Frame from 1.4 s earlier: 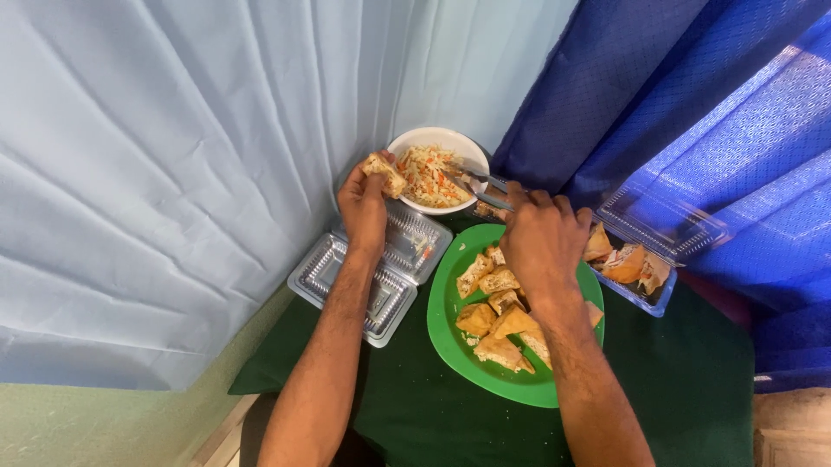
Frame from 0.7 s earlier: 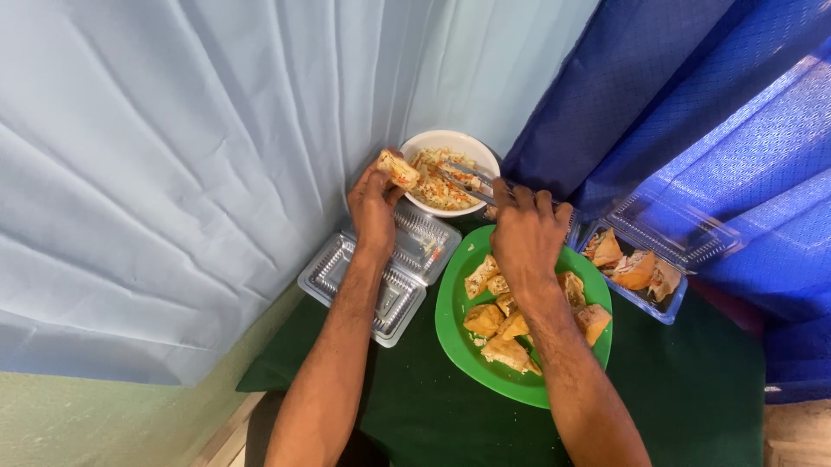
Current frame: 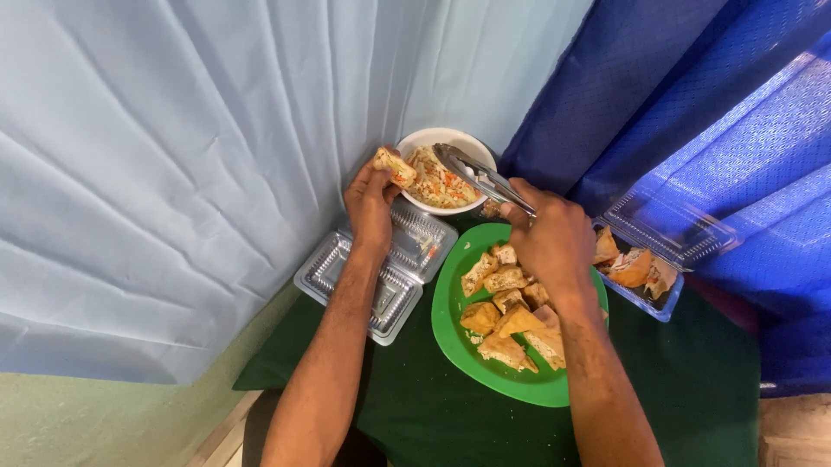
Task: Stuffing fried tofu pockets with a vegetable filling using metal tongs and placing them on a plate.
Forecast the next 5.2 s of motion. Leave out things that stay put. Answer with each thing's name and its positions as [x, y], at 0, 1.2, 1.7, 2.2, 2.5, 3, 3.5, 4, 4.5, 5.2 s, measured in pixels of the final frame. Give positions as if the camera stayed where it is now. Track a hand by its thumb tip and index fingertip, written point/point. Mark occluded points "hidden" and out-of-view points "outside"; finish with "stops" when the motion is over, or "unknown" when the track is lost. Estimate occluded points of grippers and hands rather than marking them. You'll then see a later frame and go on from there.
metal tongs: [488, 182] [465, 183] [522, 180] [498, 197] [495, 198] [489, 190] [486, 180] [465, 190] [488, 177] [474, 194]
left hand: [391, 168]/[392, 150] [389, 167]/[391, 148] [408, 177]/[394, 153] [398, 172]/[393, 153] [389, 166]/[391, 151] [389, 168]/[392, 152] [387, 165]/[391, 154] [385, 161]/[394, 153] [405, 174]/[392, 156] [402, 175]/[388, 156]
right hand: [505, 210]/[508, 185] [487, 214]/[496, 186] [530, 208]/[551, 182] [510, 219]/[517, 193] [516, 221]/[516, 200] [515, 207]/[514, 191] [511, 202]/[513, 178] [489, 209]/[491, 184] [515, 204]/[524, 176] [492, 209]/[495, 190]

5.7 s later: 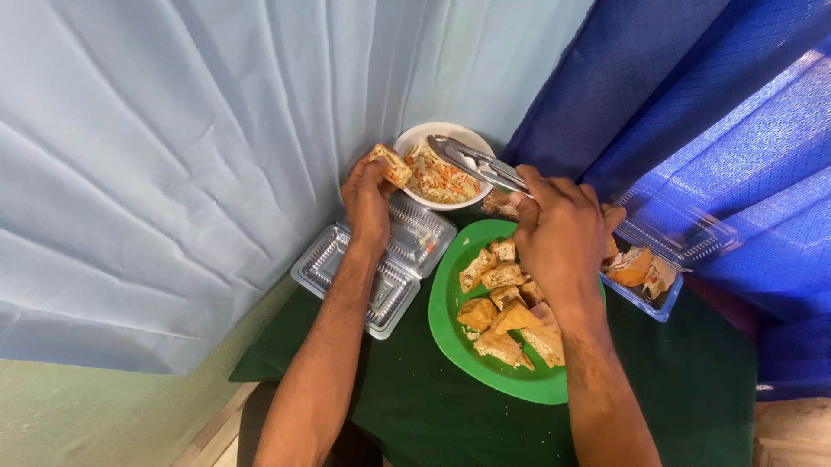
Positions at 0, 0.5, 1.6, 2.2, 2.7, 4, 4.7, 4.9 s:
metal tongs: [488, 169] [468, 181] [471, 169] [482, 171] [496, 183] [506, 173] [492, 187] [492, 188]
left hand: [383, 158]/[388, 149] [380, 153]/[389, 148] [414, 170]/[403, 148] [415, 175]/[398, 151] [406, 163]/[391, 146] [405, 162]/[395, 144] [394, 169]/[388, 141] [390, 166]/[386, 143]
right hand: [519, 195]/[522, 172] [500, 202]/[495, 184] [507, 192]/[502, 166] [504, 195]/[514, 166] [519, 204]/[523, 185] [523, 199]/[540, 171] [510, 204]/[516, 185] [515, 205]/[519, 186]

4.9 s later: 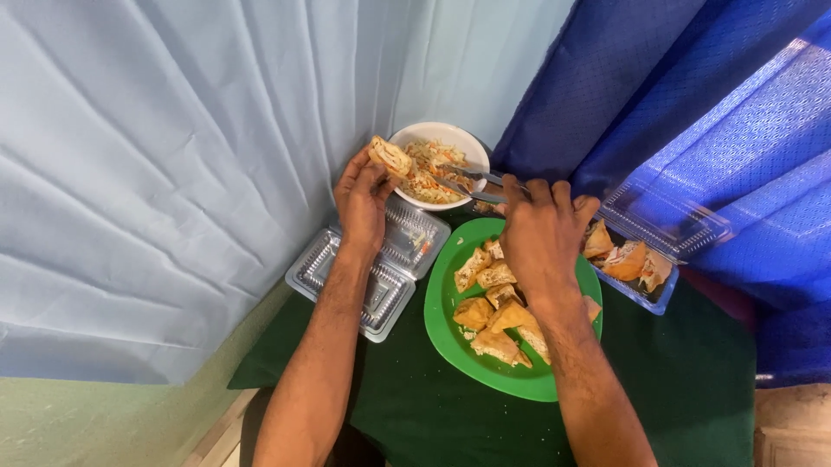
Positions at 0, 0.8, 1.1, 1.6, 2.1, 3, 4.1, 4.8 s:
metal tongs: [483, 187] [475, 179] [478, 175] [479, 175] [469, 175] [476, 175] [485, 182] [485, 185]
left hand: [381, 168]/[376, 145] [386, 165]/[379, 147] [388, 164]/[382, 145] [387, 163]/[381, 145] [387, 163]/[381, 144] [398, 162]/[384, 145] [391, 162]/[386, 147] [391, 160]/[385, 144]
right hand: [506, 203]/[510, 184] [498, 190]/[498, 175] [498, 197]/[505, 176] [496, 192]/[507, 173] [495, 193]/[487, 175] [499, 193]/[504, 176] [511, 201]/[511, 178] [506, 202]/[505, 182]

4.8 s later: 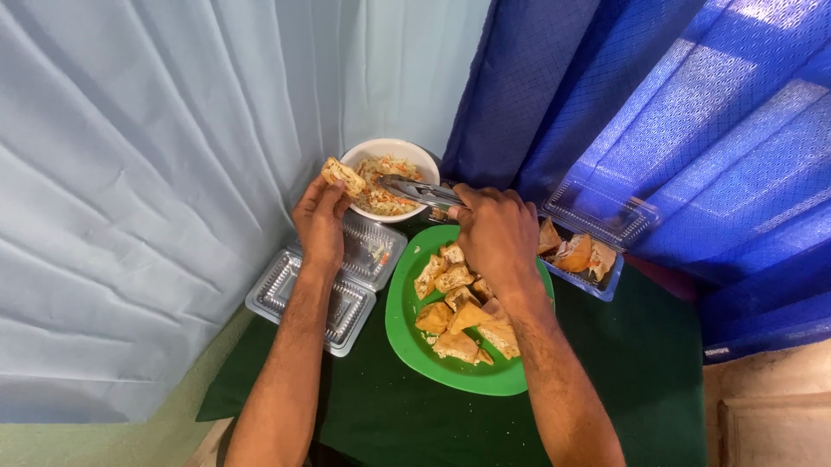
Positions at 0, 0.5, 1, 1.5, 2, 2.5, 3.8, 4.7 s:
metal tongs: [434, 195] [432, 193] [439, 184] [416, 191] [410, 185] [422, 183] [437, 189] [423, 193]
right hand: [454, 209]/[453, 190] [453, 207]/[455, 188] [464, 205]/[463, 186] [447, 209]/[445, 188] [440, 204]/[442, 180] [445, 204]/[456, 178] [445, 210]/[457, 187] [436, 213]/[451, 192]

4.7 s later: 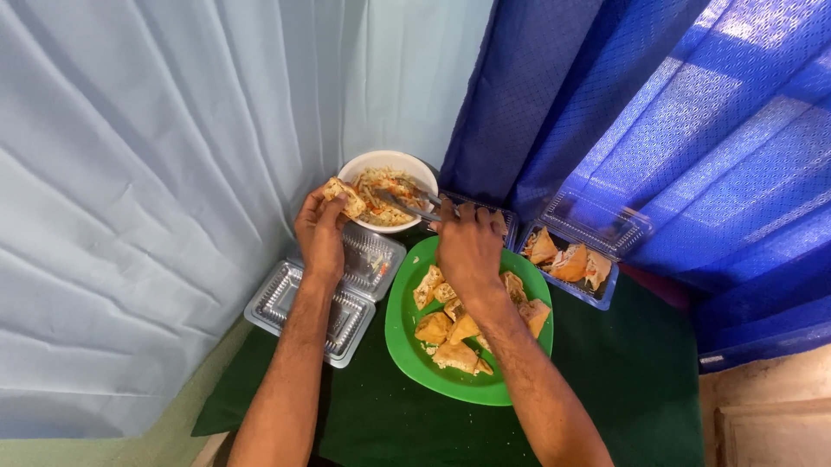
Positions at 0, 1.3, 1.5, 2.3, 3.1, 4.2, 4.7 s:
metal tongs: [422, 205] [421, 201] [423, 196] [422, 201] [435, 196] [451, 197] [438, 198]
right hand: [434, 224]/[449, 204] [436, 223]/[443, 195] [436, 221]/[445, 192] [438, 224]/[443, 195] [454, 216]/[454, 192] [487, 221]/[468, 193] [472, 205]/[455, 193]

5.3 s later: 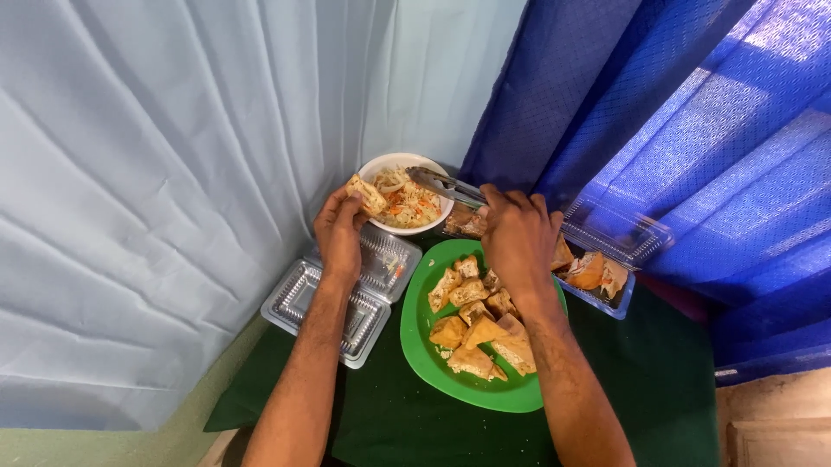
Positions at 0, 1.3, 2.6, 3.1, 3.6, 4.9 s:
metal tongs: [456, 189] [428, 201] [437, 193] [422, 195] [428, 189] [432, 191]
left hand: [359, 192]/[361, 182] [346, 191]/[344, 181] [352, 190]/[345, 179] [353, 193]/[349, 180] [379, 194]/[353, 182] [360, 194]/[350, 187]
right hand: [494, 206]/[483, 188] [457, 217]/[441, 200] [472, 214]/[468, 192] [454, 218]/[451, 193] [460, 213]/[464, 186] [459, 216]/[466, 190]

